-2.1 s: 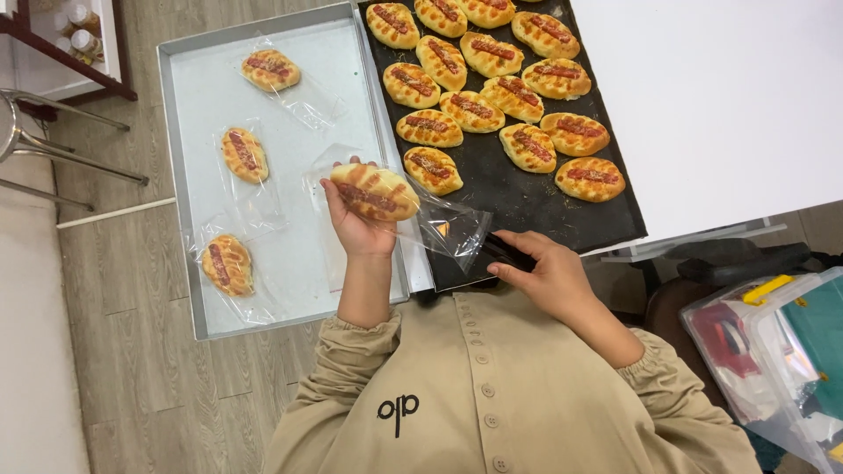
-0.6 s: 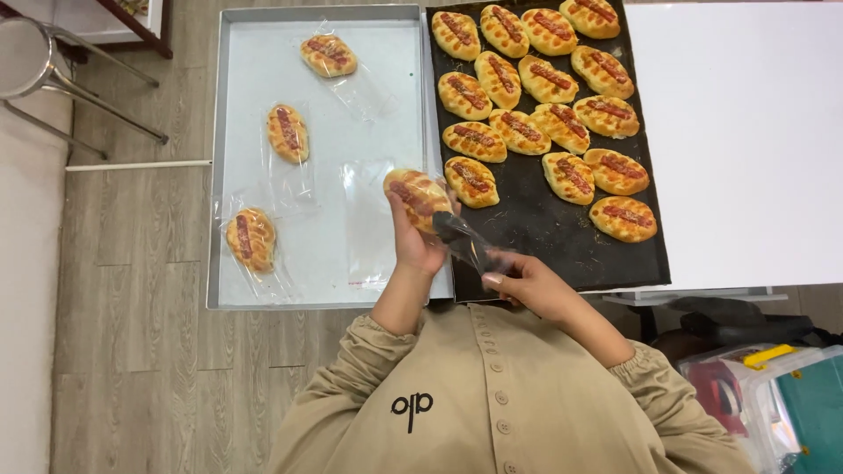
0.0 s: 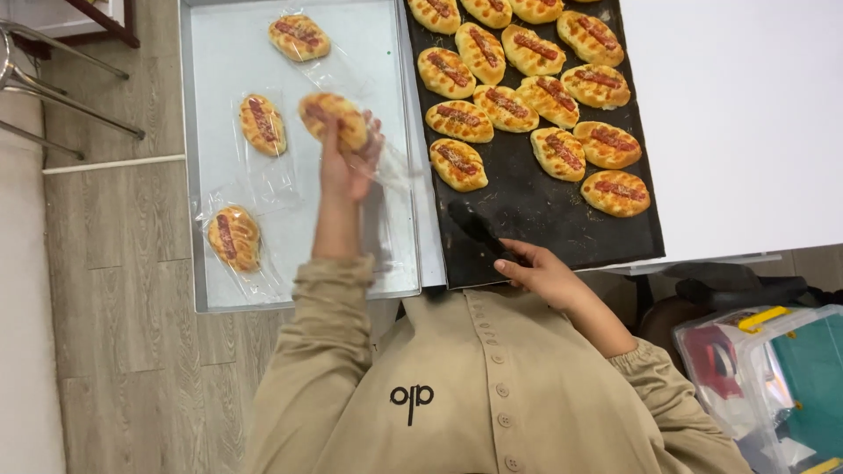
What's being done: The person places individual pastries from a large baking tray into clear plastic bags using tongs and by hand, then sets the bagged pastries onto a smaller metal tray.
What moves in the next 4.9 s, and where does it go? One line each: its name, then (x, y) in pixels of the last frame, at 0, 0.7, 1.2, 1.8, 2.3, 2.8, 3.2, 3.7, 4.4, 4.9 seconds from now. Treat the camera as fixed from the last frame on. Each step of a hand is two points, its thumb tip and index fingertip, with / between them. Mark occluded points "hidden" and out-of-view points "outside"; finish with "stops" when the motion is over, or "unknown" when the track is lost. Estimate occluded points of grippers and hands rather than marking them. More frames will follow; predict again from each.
black tongs: (485, 237) (572, 227) (593, 224) (593, 208) (600, 213) (663, 174) (630, 176) (665, 160) (670, 220) (630, 210)
sausage pastry in a clear bag: (333, 121) (318, 111) stops
clear plastic bag: hidden (343, 217) (320, 219) (362, 201) (485, 136) (551, 151) (599, 164) (585, 210) (582, 124) (591, 135)
left hand: (325, 120)/(352, 117) (339, 252)/(322, 250) (308, 247)/(297, 242) (389, 215)/(384, 201) (519, 153)/(510, 154) (597, 195)/(582, 171) (592, 223)/(574, 195) (605, 229)/(605, 212) (614, 138)/(597, 123) (620, 152)/(605, 138)
right hand: (496, 265)/(502, 245) (575, 250)/(577, 230) (600, 250)/(597, 233) (598, 241)/(598, 223) (609, 237)/(599, 220) (632, 225)/(660, 179) (618, 215)/(642, 169) (637, 192)/(637, 205) (676, 250)/(658, 222) (644, 249)/(637, 218)

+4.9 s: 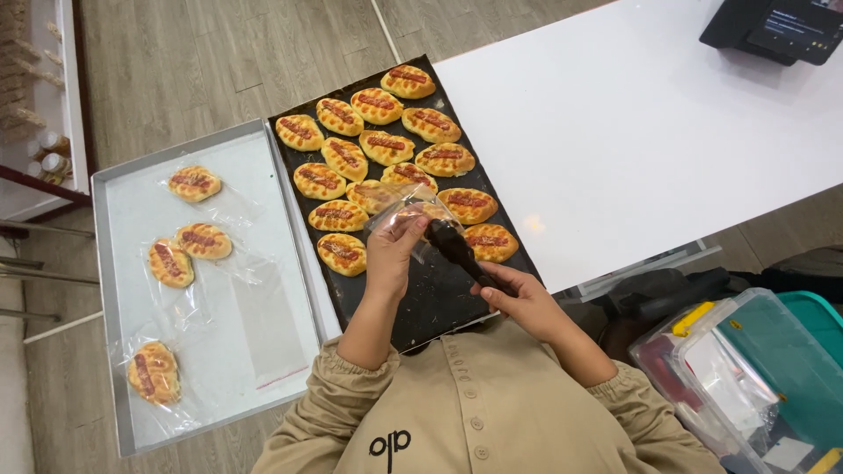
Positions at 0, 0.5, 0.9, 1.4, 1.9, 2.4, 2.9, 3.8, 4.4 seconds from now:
black tongs: (464, 259) (450, 254) (441, 247) (446, 253) (429, 284) (558, 281) (520, 272) (460, 273) (435, 275)
clear plastic bag: (399, 211) (413, 236) (387, 207) (400, 224) (366, 260) (271, 299) (289, 291) (341, 238) (352, 232)
oval sausage pastry: (490, 242) (490, 242) (490, 242) (490, 242) (490, 242) (490, 242) (477, 250) (401, 236) (370, 240)
left hand: (424, 218)/(416, 209) (450, 254)/(443, 241) (444, 253)/(438, 241) (401, 244)/(384, 222) (326, 229)/(326, 218) (231, 284)/(237, 277) (248, 268)/(259, 257) (290, 236)/(278, 219) (298, 247)/(318, 199)
right hand: (481, 292)/(477, 264) (467, 284)/(460, 264) (462, 279)/(457, 271) (459, 283)/(482, 245) (453, 305)/(453, 270) (570, 292)/(581, 321) (541, 284)/(541, 297) (485, 287)/(478, 307) (462, 291)/(447, 306)

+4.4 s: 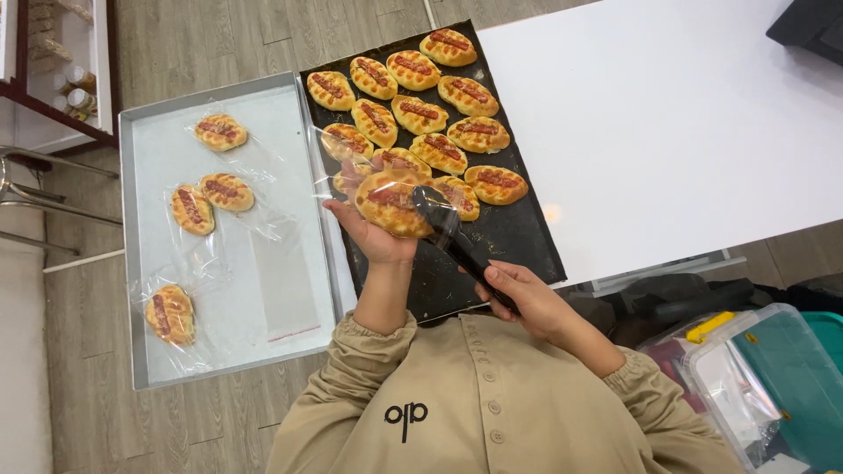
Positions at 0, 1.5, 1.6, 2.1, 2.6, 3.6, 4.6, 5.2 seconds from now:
black tongs: (461, 246) (539, 216) (546, 186) (315, 121) (309, 104) (485, 241) (511, 250) (510, 242)
clear plastic bag: (375, 195) (372, 218) (380, 216) (389, 213) (373, 212) (208, 278) stops
oval sausage pastry: (396, 204) (369, 216) (380, 216) (396, 220) (381, 217) (207, 270) stops
clear plastic bag: hidden hidden hidden hidden hidden (273, 284) (267, 290) (228, 292)
left hand: (326, 201)/(349, 154) (353, 216)/(367, 192) (365, 216)/(384, 194) (362, 250)/(433, 224) (398, 215)/(378, 198) (286, 309)/(261, 303) (241, 299)/(247, 308) (193, 289)/(209, 290)
right hand: (487, 266)/(469, 279) (530, 272)/(516, 247) (502, 250)/(505, 215) (389, 174)/(371, 112) (364, 155)/(352, 113) (488, 291)/(466, 235) (511, 294)/(494, 246) (543, 257)/(492, 236)

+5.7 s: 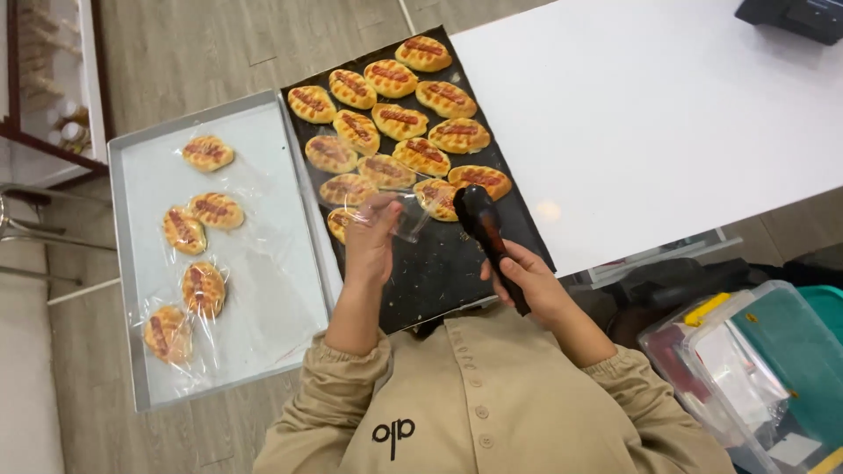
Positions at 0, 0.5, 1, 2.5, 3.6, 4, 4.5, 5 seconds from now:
black tongs: (490, 244) (480, 245) (483, 240) (446, 251) (469, 224) (465, 236) (464, 270) (468, 266)
clear plastic bag: (369, 204) (421, 209) (379, 215) (415, 234) (278, 266) (287, 260) (320, 237) (318, 207)
oval sausage pastry: (481, 182) (481, 182) (481, 182) (481, 182) (481, 182) (437, 206) (404, 233) (414, 223)
oval sausage pastry: (437, 199) (437, 199) (437, 199) (437, 199) (437, 199) (419, 193) (428, 198) (428, 198)
left hand: (397, 203)/(390, 193) (433, 208)/(425, 194) (415, 211)/(406, 196) (382, 213)/(367, 199) (240, 265)/(260, 256) (261, 248)/(281, 237) (286, 221)/(299, 204) (301, 212)/(294, 199)
right hand: (502, 256)/(483, 239) (496, 269)/(486, 243) (504, 271)/(496, 245) (456, 274)/(455, 242) (468, 227)/(469, 231) (470, 258)/(479, 230) (475, 279)/(457, 265) (475, 279)/(460, 260)

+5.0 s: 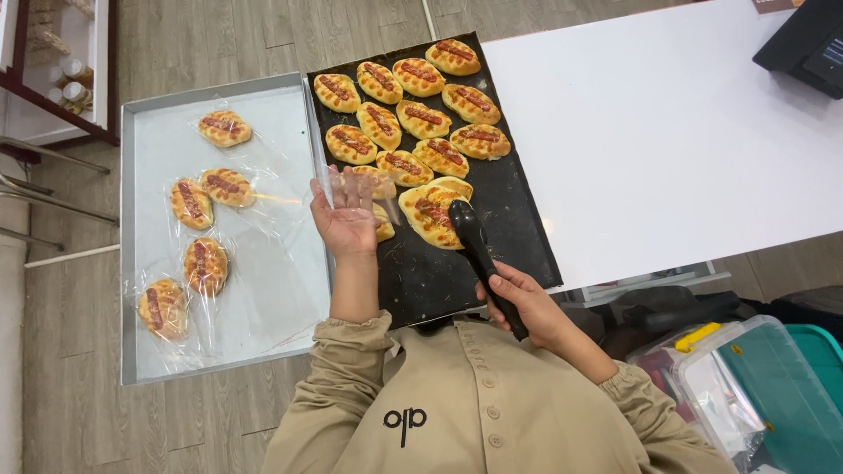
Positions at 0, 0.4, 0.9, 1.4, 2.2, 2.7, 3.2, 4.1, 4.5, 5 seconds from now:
black tongs: (483, 263) (474, 261) (454, 256) (467, 266) (464, 269) (457, 271) (455, 268) (423, 265) (422, 252) (424, 257)
clear plastic bag: (336, 191) (359, 200) (380, 205) (380, 202) (379, 212) (371, 212) (377, 210) (374, 209) (374, 187) (375, 202)
oval sausage pastry: (435, 216) (425, 213) (403, 211) (398, 210) (396, 210) (383, 214) (380, 213) (371, 219) (376, 199) (372, 203)
left hand: (321, 193)/(314, 180) (347, 188)/(338, 170) (355, 186)/(381, 159) (340, 188)/(380, 164) (369, 208)/(388, 180) (358, 213)/(387, 186) (392, 214)/(418, 196) (404, 240)/(401, 239) (400, 238)/(401, 237) (404, 231)/(404, 230)
right hand: (491, 277)/(475, 258) (480, 273)/(466, 253) (459, 269)/(451, 251) (474, 278)/(465, 260) (471, 278)/(457, 263) (467, 282)/(450, 263) (466, 280)/(450, 260) (428, 280)/(429, 261) (428, 272)/(434, 248) (430, 277)/(434, 248)

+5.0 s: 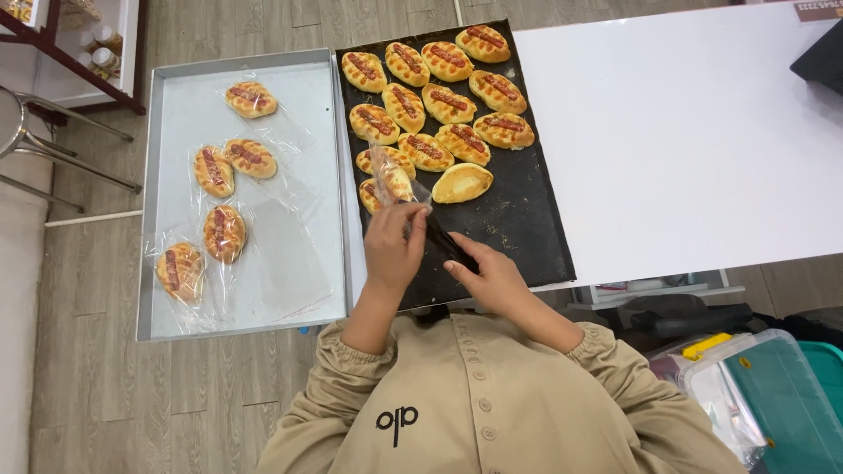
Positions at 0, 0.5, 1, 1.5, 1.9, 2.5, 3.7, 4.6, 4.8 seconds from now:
black tongs: (441, 240) (446, 225) (454, 253) (449, 243) (466, 243) (394, 146) (360, 187) (482, 239) (514, 226)
clear plastic bag: (396, 182) (394, 173) (391, 211) (394, 207) (344, 204) (396, 215) (294, 157) stops
oval sausage pastry: (394, 182) (389, 168) (372, 195) (369, 194) (321, 200) (384, 212) (288, 143) stops
clear plastic bag: hidden hidden hidden hidden hidden hidden (285, 265) (402, 179) (443, 179)
left hand: (425, 212)/(425, 210) (438, 230)/(434, 220) (326, 188)/(364, 150) (365, 186)/(392, 164) (328, 194)/(349, 181) (369, 221)/(413, 216) (257, 292)/(258, 301) (415, 182)/(420, 178) (463, 182)/(455, 166)
right hand: (446, 260)/(452, 232) (452, 253)/(457, 221) (465, 274)/(456, 252) (464, 270)/(460, 247) (484, 274)/(480, 239) (417, 189)/(409, 145) (356, 232)/(374, 196) (497, 253)/(476, 240) (529, 245)/(512, 231)

